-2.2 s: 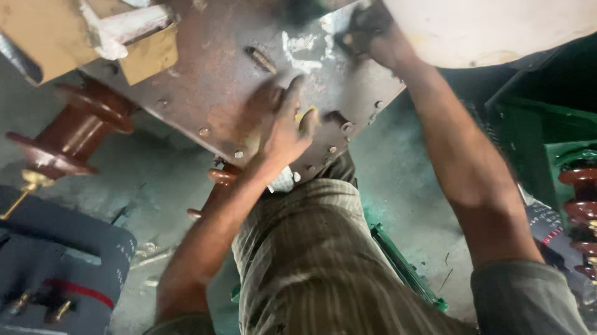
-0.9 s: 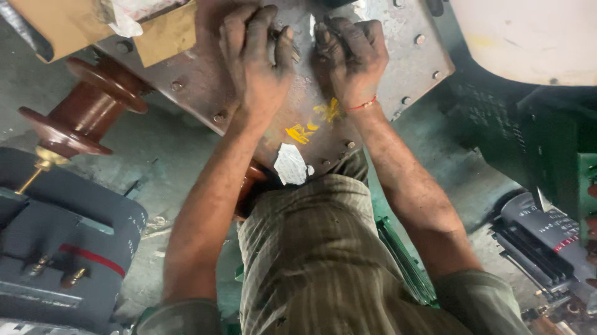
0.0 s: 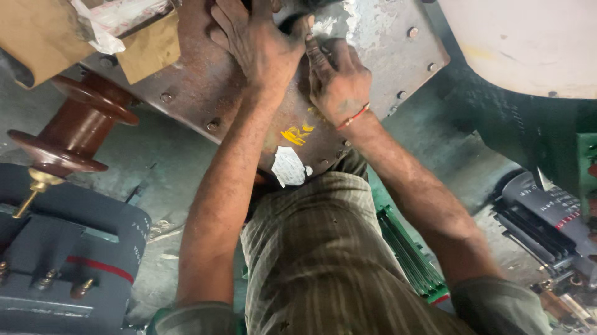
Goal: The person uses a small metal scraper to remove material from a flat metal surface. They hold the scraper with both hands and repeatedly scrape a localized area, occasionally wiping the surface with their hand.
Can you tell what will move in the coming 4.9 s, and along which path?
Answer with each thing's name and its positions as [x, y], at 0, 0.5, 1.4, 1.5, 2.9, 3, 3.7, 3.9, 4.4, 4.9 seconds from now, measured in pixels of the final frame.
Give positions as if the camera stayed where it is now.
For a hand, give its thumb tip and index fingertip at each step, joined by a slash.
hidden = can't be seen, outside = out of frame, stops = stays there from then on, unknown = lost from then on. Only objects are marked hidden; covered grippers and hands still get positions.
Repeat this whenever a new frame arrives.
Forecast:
small lump of grey putty: [309, 33] [306, 33] [310, 22] [313, 19] [302, 16] [302, 16] [306, 20] [299, 19] [309, 29] [317, 27]
left hand: [309, 21]/outside [301, 9]/outside [314, 56]/[301, 14] [318, 57]/[303, 13] [255, 87]/[224, 51] [252, 89]/[222, 56] [305, 63]/[290, 24] [300, 64]/[287, 21] [300, 16]/outside [309, 5]/outside
right hand: [318, 66]/[308, 37] [298, 101]/[307, 45] [324, 73]/[318, 19] [325, 73]/[321, 17] [284, 81]/[305, 11] [284, 83]/[305, 11] [334, 74]/[314, 20] [330, 70]/[307, 18] [343, 79]/[327, 33] [344, 76]/[327, 25]

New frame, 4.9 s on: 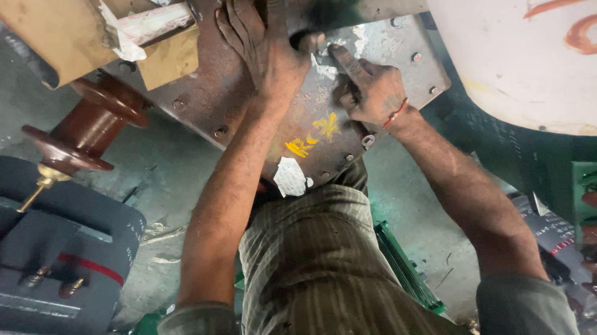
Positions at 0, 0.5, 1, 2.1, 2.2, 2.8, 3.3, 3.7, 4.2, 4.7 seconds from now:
small lump of grey putty: [327, 47] [324, 45] [323, 45] [318, 55] [319, 51] [321, 52] [319, 59] [324, 54] [325, 55] [327, 50]
left hand: [322, 26]/outside [322, 17]/outside [288, 82]/[268, 53] [285, 116]/[277, 98] [285, 116]/[273, 97] [286, 114]/[274, 94] [286, 114]/[273, 95] [286, 111]/[276, 90] [292, 117]/[281, 95] [303, 116]/[295, 90]
right hand: [350, 93]/[337, 45] [344, 92]/[334, 43] [345, 91]/[328, 45] [326, 111]/[325, 58] [323, 112]/[326, 52] [325, 111]/[311, 62] [323, 106]/[318, 62] [331, 108]/[323, 61] [335, 100]/[332, 53] [336, 99]/[336, 51]

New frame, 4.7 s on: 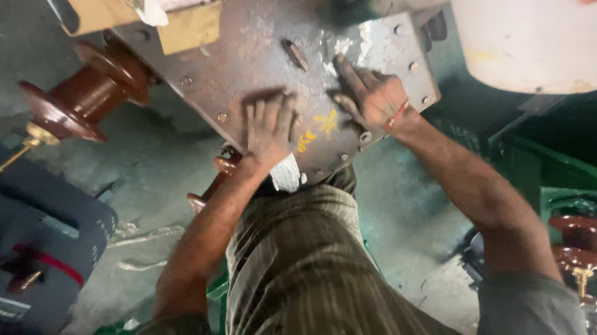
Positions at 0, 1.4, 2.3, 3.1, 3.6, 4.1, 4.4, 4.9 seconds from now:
left hand: [304, 113]/[299, 88] [312, 116]/[299, 86] [278, 122]/[248, 94] [258, 139]/[231, 118] [258, 136]/[232, 114] [257, 132]/[231, 107] [259, 134]/[230, 110] [265, 131]/[231, 106]
right hand: [337, 101]/[342, 55] [345, 95]/[337, 47] [316, 103]/[338, 51] [309, 108]/[339, 45] [299, 111]/[326, 40] [314, 121]/[317, 60] [316, 112]/[331, 52] [321, 121]/[319, 53]

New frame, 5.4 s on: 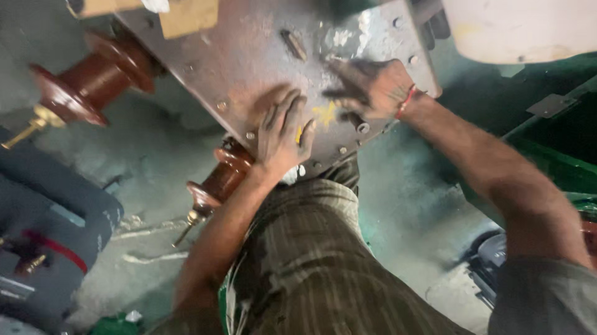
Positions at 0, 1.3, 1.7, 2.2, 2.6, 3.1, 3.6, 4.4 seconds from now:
left hand: [310, 123]/[301, 98] [333, 115]/[315, 60] [317, 117]/[315, 85] [318, 120]/[315, 82] [318, 118]/[315, 83] [326, 115]/[327, 79] [330, 123]/[330, 83] [327, 121]/[325, 85]
right hand: [337, 110]/[328, 57] [331, 99]/[333, 52] [334, 99]/[333, 63] [331, 104]/[328, 63] [332, 101]/[333, 61] [345, 104]/[348, 72] [338, 102]/[341, 61] [338, 51]/[371, 23]

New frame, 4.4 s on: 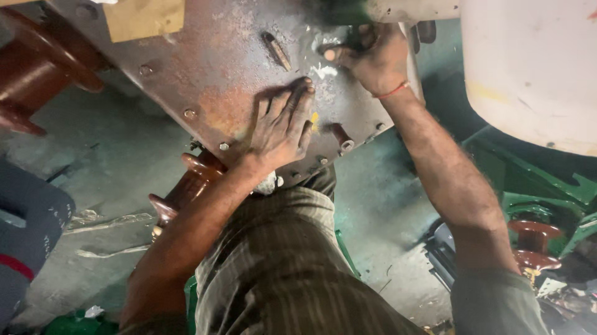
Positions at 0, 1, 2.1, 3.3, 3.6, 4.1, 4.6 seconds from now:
left hand: [308, 125]/[308, 87] [315, 126]/[317, 85] [328, 113]/[330, 49] [310, 115]/[302, 73] [321, 113]/[315, 61] [333, 128]/[333, 81] [335, 145]/[330, 108]
right hand: [323, 50]/[361, 21] [319, 46]/[342, 14] [355, 35]/[359, 19] [319, 65]/[360, 5] [333, 55]/outside [347, 86]/[371, 46] [343, 109]/[350, 68]

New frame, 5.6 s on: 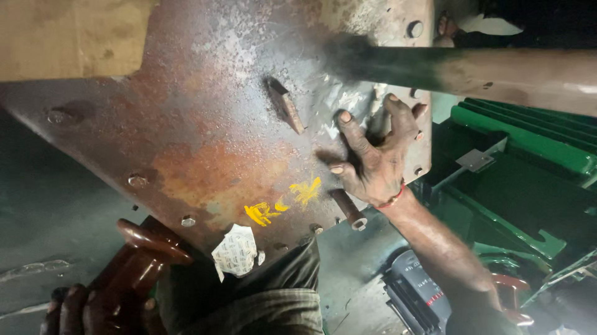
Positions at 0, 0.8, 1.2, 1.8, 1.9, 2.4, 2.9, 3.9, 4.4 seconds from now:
left hand: [157, 289]/[124, 290] [151, 292]/[115, 289] [150, 292]/[112, 287] [145, 301]/[105, 292] [144, 302]/[105, 292] [140, 300]/[105, 287] [142, 300]/[106, 288] [137, 294]/[107, 287] [138, 288]/[107, 276]
right hand: [328, 167]/[344, 116] [325, 173]/[333, 121] [334, 175]/[348, 122] [325, 172]/[324, 131] [322, 171]/[319, 130] [321, 170]/[325, 124] [331, 170]/[332, 124] [331, 171]/[338, 123] [322, 172]/[330, 134]

